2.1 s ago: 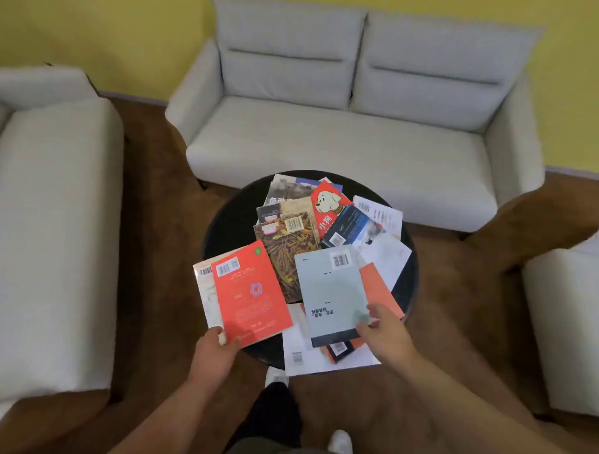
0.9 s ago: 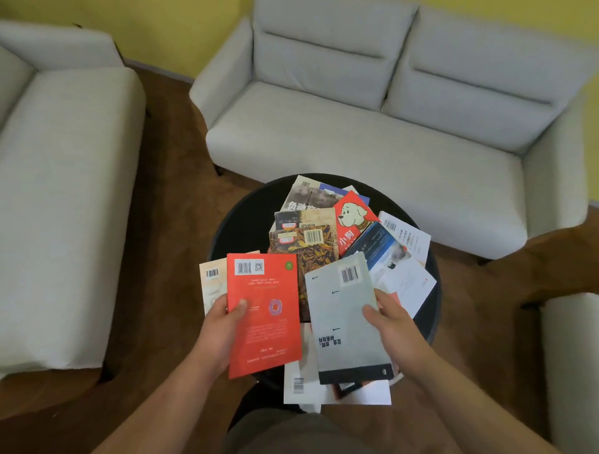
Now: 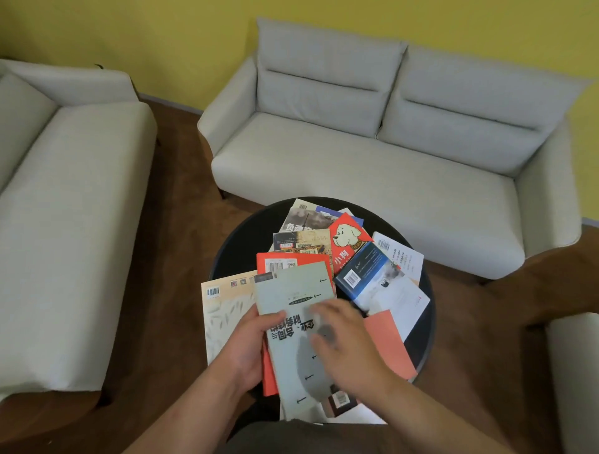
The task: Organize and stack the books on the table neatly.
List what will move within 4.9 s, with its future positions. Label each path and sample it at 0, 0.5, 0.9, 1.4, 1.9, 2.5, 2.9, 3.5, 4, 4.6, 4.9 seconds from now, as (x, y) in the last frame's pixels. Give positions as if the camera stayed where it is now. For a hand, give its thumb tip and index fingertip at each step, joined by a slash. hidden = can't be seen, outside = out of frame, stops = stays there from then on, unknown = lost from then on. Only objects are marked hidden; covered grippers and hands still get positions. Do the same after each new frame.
red paperback book: (272, 328) (307, 273) (309, 283) (294, 295) (230, 340) (232, 302) (223, 403) (212, 300) (230, 383) (261, 358) (261, 358)
pale gray-blue book with arrows: (301, 339) (326, 346) (293, 330) (241, 324) (191, 325) (177, 327) (172, 317) (182, 308) (187, 306) (233, 297) (233, 297)
cream book with feather pattern: (230, 316) (230, 316) (237, 320) (226, 322) (207, 337) (210, 293) (199, 293) hidden hidden hidden hidden
brown book with twig-pattern cover: (304, 250) (304, 250) (304, 250) (304, 250) (304, 250) (304, 250) (304, 250) (304, 250) (304, 250) (298, 288) (302, 288)
orange book with black band: (387, 348) (387, 348) (387, 348) (387, 348) (387, 348) (387, 348) (387, 348) (387, 348) (387, 348) (358, 362) (359, 364)
left hand: (289, 316)/(291, 296) (298, 322)/(298, 313) (216, 349)/(197, 347) (203, 351)/(200, 333) (202, 372)/(206, 340) (201, 337)/(207, 332) (208, 337)/(211, 314) (216, 321)/(213, 304) (215, 322)/(215, 307) (281, 289)/(281, 285) (283, 283)/(283, 280)
right hand: (310, 327)/(304, 302) (342, 323)/(331, 316) (332, 328)/(328, 323) (313, 337)/(310, 328) (273, 348)/(280, 334) (237, 352)/(256, 337) (242, 336)/(266, 311) (259, 335)/(260, 318) (258, 329)/(262, 314) (371, 374)/(395, 383) (377, 370)/(391, 385)

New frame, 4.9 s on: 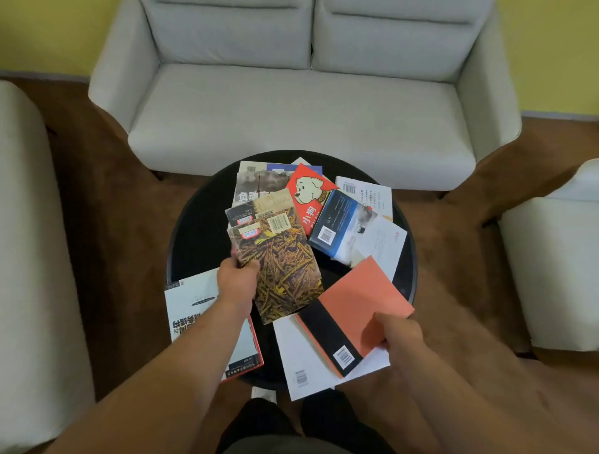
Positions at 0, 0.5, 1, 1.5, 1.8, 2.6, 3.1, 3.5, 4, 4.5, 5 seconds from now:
brown book with twig-pattern cover: (276, 265) (242, 301) (205, 335) (209, 339) (208, 334) (183, 357) (183, 357) (183, 357) (183, 357) hidden hidden
orange book with black band: (354, 315) (350, 311) (300, 328) (289, 340) (290, 336) (211, 300) (174, 318) (189, 335) (213, 332) (204, 330) (208, 328)
left hand: (255, 262)/(253, 258) (200, 288)/(217, 287) (188, 330)/(182, 324) (196, 332)/(181, 322) (188, 327)/(184, 320) (163, 298)/(188, 303) (119, 296)/(190, 284) (170, 367)/(206, 342) (183, 348)/(182, 337) (182, 348)/(180, 331) (165, 313)/(193, 314)
right hand: (373, 316)/(388, 324) (370, 266)/(367, 276) (312, 278)/(306, 286) (305, 291)/(300, 301) (304, 288)/(301, 296) (231, 272)/(223, 258) (141, 289)/(161, 279) (217, 288)/(212, 283) (244, 320)/(246, 308) (236, 313)/(233, 303) (233, 296)/(235, 299)

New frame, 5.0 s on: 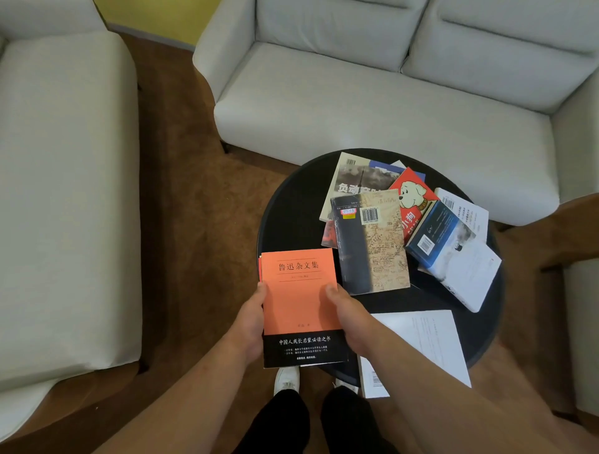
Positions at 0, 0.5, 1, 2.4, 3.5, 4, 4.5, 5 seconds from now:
orange book with black band: (302, 307) (307, 309) (319, 329) (468, 443) (526, 419) (526, 419) (526, 419) hidden
white book with balance scales cover: (414, 352) (414, 352) (407, 353) (483, 364) (496, 358) (495, 358) (516, 379) (518, 385)
tan and dark gray book: (370, 242) (370, 242) (370, 242) (370, 242) (385, 255) (441, 324) (498, 439) outside
left hand: (263, 282)/(284, 289) (273, 288)/(273, 294) (277, 292)/(276, 293) (368, 371)/(355, 361) (346, 259)/(346, 250) (350, 302)/(356, 288) (396, 391)/(390, 376) (413, 386)/(397, 376)
right hand: (328, 283)/(322, 285) (384, 312)/(377, 310) (410, 379)/(405, 387) (490, 365)/(491, 353) (480, 356)/(481, 341) (493, 348)/(486, 343) (515, 363)/(510, 363) (512, 369)/(502, 370)

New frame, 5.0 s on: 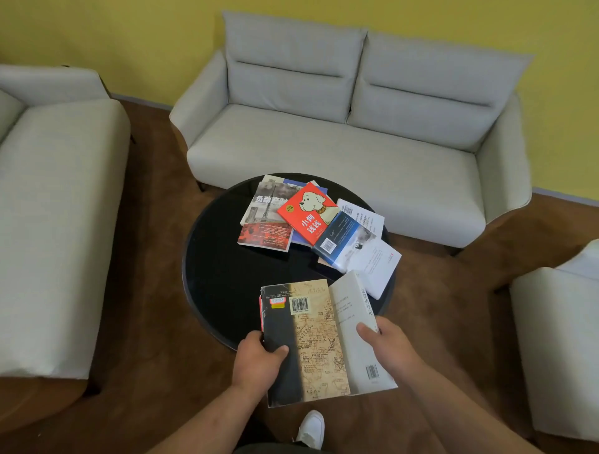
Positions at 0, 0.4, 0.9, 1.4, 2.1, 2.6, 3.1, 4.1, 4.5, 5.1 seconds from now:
white book with balance scales cover: (361, 334) (367, 317) (346, 316) (311, 327) (303, 340) (300, 331) (292, 304) stops
tan and dark gray book: (304, 342) (302, 341) (283, 357) (283, 357) hidden hidden hidden hidden hidden hidden
red book with cartoon dog: (309, 212) (309, 212) (309, 212) (309, 212) (309, 212) (309, 212) (309, 212) (311, 204) (289, 209) (283, 304)
white and blue book: (358, 252) (358, 252) (358, 252) (358, 252) (358, 252) (358, 252) (358, 252) (358, 253) (373, 260) (356, 296)
left hand: (285, 344)/(273, 337) (284, 345)/(273, 335) (308, 310)/(319, 304) (277, 284)/(317, 285) (268, 327)/(253, 312) (273, 314)/(278, 311) (266, 274)/(266, 278) (299, 197)/(303, 199) (279, 231)/(274, 211) (254, 327)/(247, 322)
right hand: (359, 322)/(356, 326) (370, 304)/(368, 309) (372, 294)/(361, 288) (307, 337)/(301, 314) (322, 329)/(330, 321) (323, 318)/(308, 326) (328, 284)/(320, 292) (384, 259)/(382, 259) (404, 268)/(405, 268) (394, 288)/(392, 280)

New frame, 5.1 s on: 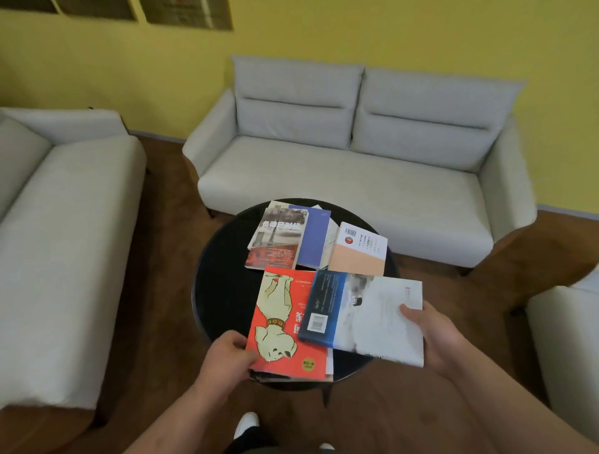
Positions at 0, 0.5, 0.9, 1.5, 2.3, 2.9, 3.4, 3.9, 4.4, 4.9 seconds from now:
red book with cartoon dog: (287, 323) (267, 333) (267, 333) hidden hidden hidden hidden hidden hidden hidden
white and blue book: (361, 316) (334, 288) (298, 309) (298, 327) (300, 331) (293, 350) stops
gray and red book with tower photo: (278, 238) (278, 238) (278, 238) (278, 238) (278, 238) (278, 237) (284, 233) (285, 208) (266, 244) (273, 305)
peach and white book: (358, 251) (358, 251) (358, 251) (358, 251) (358, 251) (354, 250) (355, 254) (357, 249) (376, 240) (375, 261)
left hand: (261, 348)/(254, 344) (269, 305)/(252, 282) (276, 292)/(281, 298) (277, 299)/(280, 291) (284, 309)/(278, 287) (259, 252)/(250, 254) (267, 245)/(270, 245) (266, 216)/(274, 215) (248, 254)/(256, 244) (246, 297)/(253, 293)
right hand: (398, 308)/(396, 300) (351, 260)/(341, 245) (337, 262)/(341, 258) (310, 330)/(317, 297) (314, 311)/(324, 293) (359, 276)/(372, 278) (358, 275)/(368, 284) (370, 258)/(372, 255) (396, 248)/(396, 241) (396, 267)/(394, 261)

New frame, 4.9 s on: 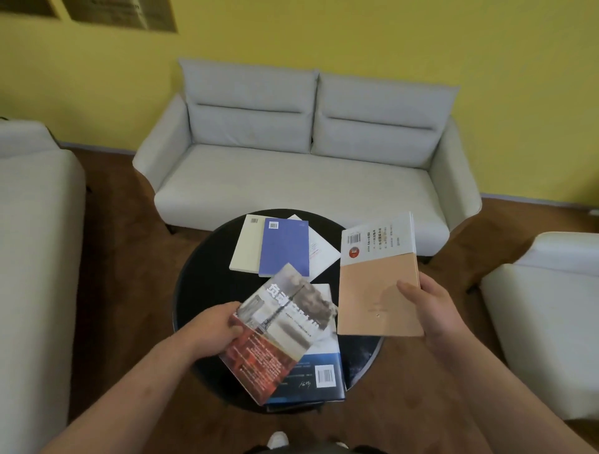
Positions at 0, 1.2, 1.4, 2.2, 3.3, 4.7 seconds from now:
gray and red book with tower photo: (278, 332) (311, 343) (311, 343) (311, 343) hidden hidden
peach and white book: (379, 275) (336, 274) (312, 302) (303, 327) (300, 338) (300, 337)
left hand: (246, 327)/(252, 321) (277, 270)/(307, 295) (271, 273)/(292, 292) (276, 335)/(273, 314) (275, 342)/(278, 321) (278, 338)/(262, 286)
right hand: (397, 277)/(392, 270) (367, 299)/(355, 282) (355, 295)/(341, 275) (324, 299)/(312, 299) (325, 330)/(332, 329) (312, 325)/(319, 286)

